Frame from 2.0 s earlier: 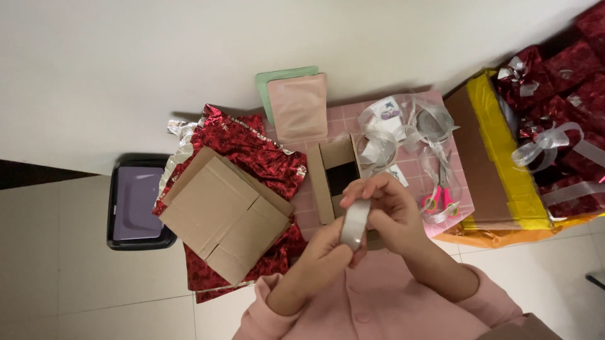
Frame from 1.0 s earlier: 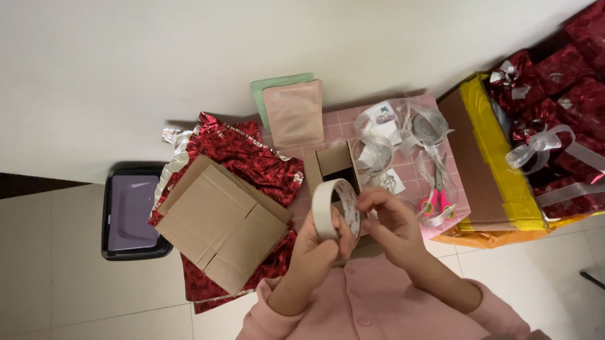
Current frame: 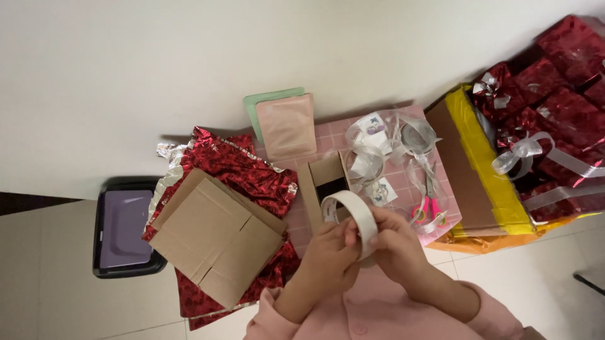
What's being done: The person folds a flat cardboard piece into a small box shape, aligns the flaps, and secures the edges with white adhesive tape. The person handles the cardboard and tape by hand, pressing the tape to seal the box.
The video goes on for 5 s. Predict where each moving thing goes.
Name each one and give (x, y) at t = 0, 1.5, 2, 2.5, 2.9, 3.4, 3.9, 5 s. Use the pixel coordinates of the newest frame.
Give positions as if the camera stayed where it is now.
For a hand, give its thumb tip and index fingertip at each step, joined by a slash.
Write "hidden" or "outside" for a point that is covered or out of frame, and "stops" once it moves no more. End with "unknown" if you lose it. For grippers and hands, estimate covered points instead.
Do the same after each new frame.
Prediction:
roll of white adhesive tape: (350, 222) (358, 231) (371, 248) (376, 242) (375, 243) (375, 246) (365, 255) (366, 252)
left hand: (355, 255)/(362, 238) (371, 266)/(363, 261) (396, 290)/(375, 212) (396, 286)/(366, 208) (389, 261)/(376, 219) (382, 296)/(361, 214) (388, 267)/(371, 230) (389, 267)/(374, 231)
right hand: (373, 248)/(351, 235) (381, 260)/(374, 258) (386, 290)/(367, 285) (383, 273)/(374, 276) (383, 263)/(369, 249) (395, 268)/(388, 279) (386, 262)/(373, 265) (385, 257)/(374, 267)

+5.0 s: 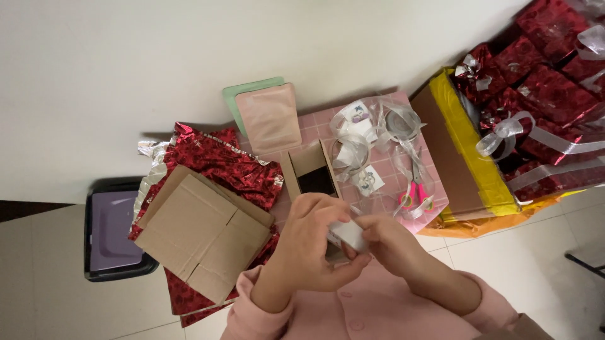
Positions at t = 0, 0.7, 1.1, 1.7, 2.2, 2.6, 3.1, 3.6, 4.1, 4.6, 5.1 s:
roll of white adhesive tape: (345, 238) (347, 236) (349, 238) (349, 239) (332, 241) (305, 252) (311, 245) (308, 242) (322, 249) (324, 251) (326, 253)
left hand: (366, 251)/(348, 216) (367, 255)/(350, 217) (369, 253)/(350, 222) (374, 257)/(350, 221) (356, 270)/(334, 218) (294, 204)/(305, 208) (304, 189)/(305, 201) (306, 184)/(300, 210) (329, 285)/(330, 215) (330, 278)/(332, 215) (333, 267)/(302, 203)
right hand: (366, 243)/(356, 253) (363, 248)/(357, 252) (362, 248)/(359, 252) (357, 252)/(361, 253) (358, 262)/(343, 261) (327, 245)/(317, 238) (329, 224)/(326, 224) (351, 227)/(348, 233) (346, 213)/(346, 207) (364, 222)/(391, 205) (340, 201)/(354, 194)

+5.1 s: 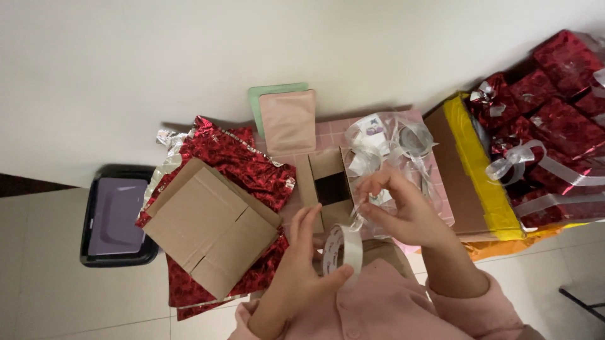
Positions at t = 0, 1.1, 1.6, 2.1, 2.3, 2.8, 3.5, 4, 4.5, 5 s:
roll of white adhesive tape: (343, 254) (350, 246) (347, 246) (340, 240) (345, 232) (341, 222) (344, 234) (337, 228) (338, 215) (342, 208)
left hand: (350, 269)/(321, 205) (362, 254)/(334, 204) (355, 251)/(333, 202) (339, 236)/(336, 207) (347, 241)/(334, 204) (331, 219)/(327, 202) (354, 247)/(343, 210) (345, 246)/(340, 214) (345, 229)/(344, 217) (340, 222)/(335, 226)
right hand: (362, 205)/(377, 199) (347, 196)/(352, 189) (343, 193)/(355, 183) (325, 188)/(333, 181) (325, 180)/(335, 177) (321, 167)/(333, 165) (324, 152)/(337, 153) (319, 147)/(330, 150) (315, 140)/(327, 138) (318, 124)/(327, 127)

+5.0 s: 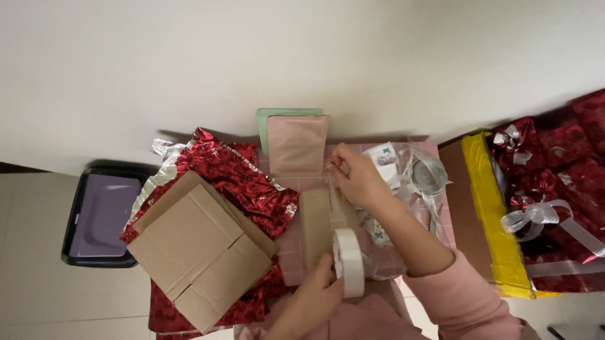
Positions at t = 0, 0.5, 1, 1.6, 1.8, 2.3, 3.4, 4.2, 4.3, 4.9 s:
roll of white adhesive tape: (348, 263) (345, 260) (344, 261) (344, 262) (344, 262) (345, 262) (345, 255) (346, 262) (347, 265) (351, 301)
left hand: (344, 277)/(338, 279) (341, 274)/(342, 275) (344, 276)/(348, 271) (345, 282)/(345, 278) (344, 281)/(346, 277) (347, 275)/(351, 268) (336, 276)/(338, 284) (338, 288)/(338, 300) (355, 309)/(346, 293) (365, 337)/outside
right hand: (332, 163)/(342, 169) (330, 165)/(337, 166) (330, 173)/(334, 169) (322, 186)/(328, 174) (326, 182)/(327, 176) (329, 183)/(328, 182) (351, 220)/(322, 199) (343, 215)/(323, 200) stops

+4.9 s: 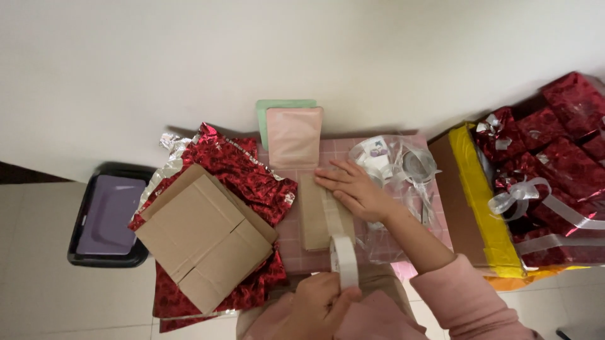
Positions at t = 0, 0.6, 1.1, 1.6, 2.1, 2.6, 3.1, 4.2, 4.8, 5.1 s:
roll of white adhesive tape: (344, 263) (338, 271) (337, 273) (334, 284) (332, 280) (331, 276) (331, 275) (328, 274) (328, 281) (326, 280)
left hand: (356, 292)/(343, 303) (347, 292)/(346, 308) (346, 295)/(340, 311) (342, 303)/(344, 322) (340, 294)/(333, 314) (337, 288)/(337, 311) (338, 285)/(339, 306) (330, 284)/(324, 307) (332, 292)/(332, 307) (331, 289)/(327, 308)
right hand: (336, 191)/(317, 178) (333, 192)/(316, 178) (332, 192)/(316, 177) (332, 192)/(317, 179) (332, 193)/(316, 180) (325, 206)/(316, 185) (323, 218)/(315, 183) (332, 243)/(320, 211) (327, 254)/(317, 229) (326, 256)/(319, 227)

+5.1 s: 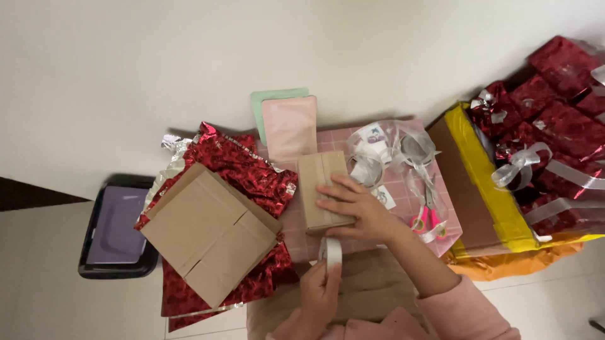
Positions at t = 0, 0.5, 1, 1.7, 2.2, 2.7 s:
roll of white adhesive tape: (331, 261) (331, 253) (335, 243) (347, 196) (342, 186) (342, 186)
small brown cardboard box: (326, 191) (328, 190) (337, 187) (348, 199) (347, 192) (355, 187)
left hand: (335, 266)/(334, 287) (335, 258)/(338, 278) (328, 266)/(326, 260) (342, 201)/(344, 194) (330, 203)/(326, 177) (365, 243)/(366, 235)
right hand: (328, 233)/(318, 203) (328, 230)/(319, 202) (350, 203)/(357, 172) (368, 197)/(364, 168) (364, 193)/(358, 171) (382, 193)/(380, 171)

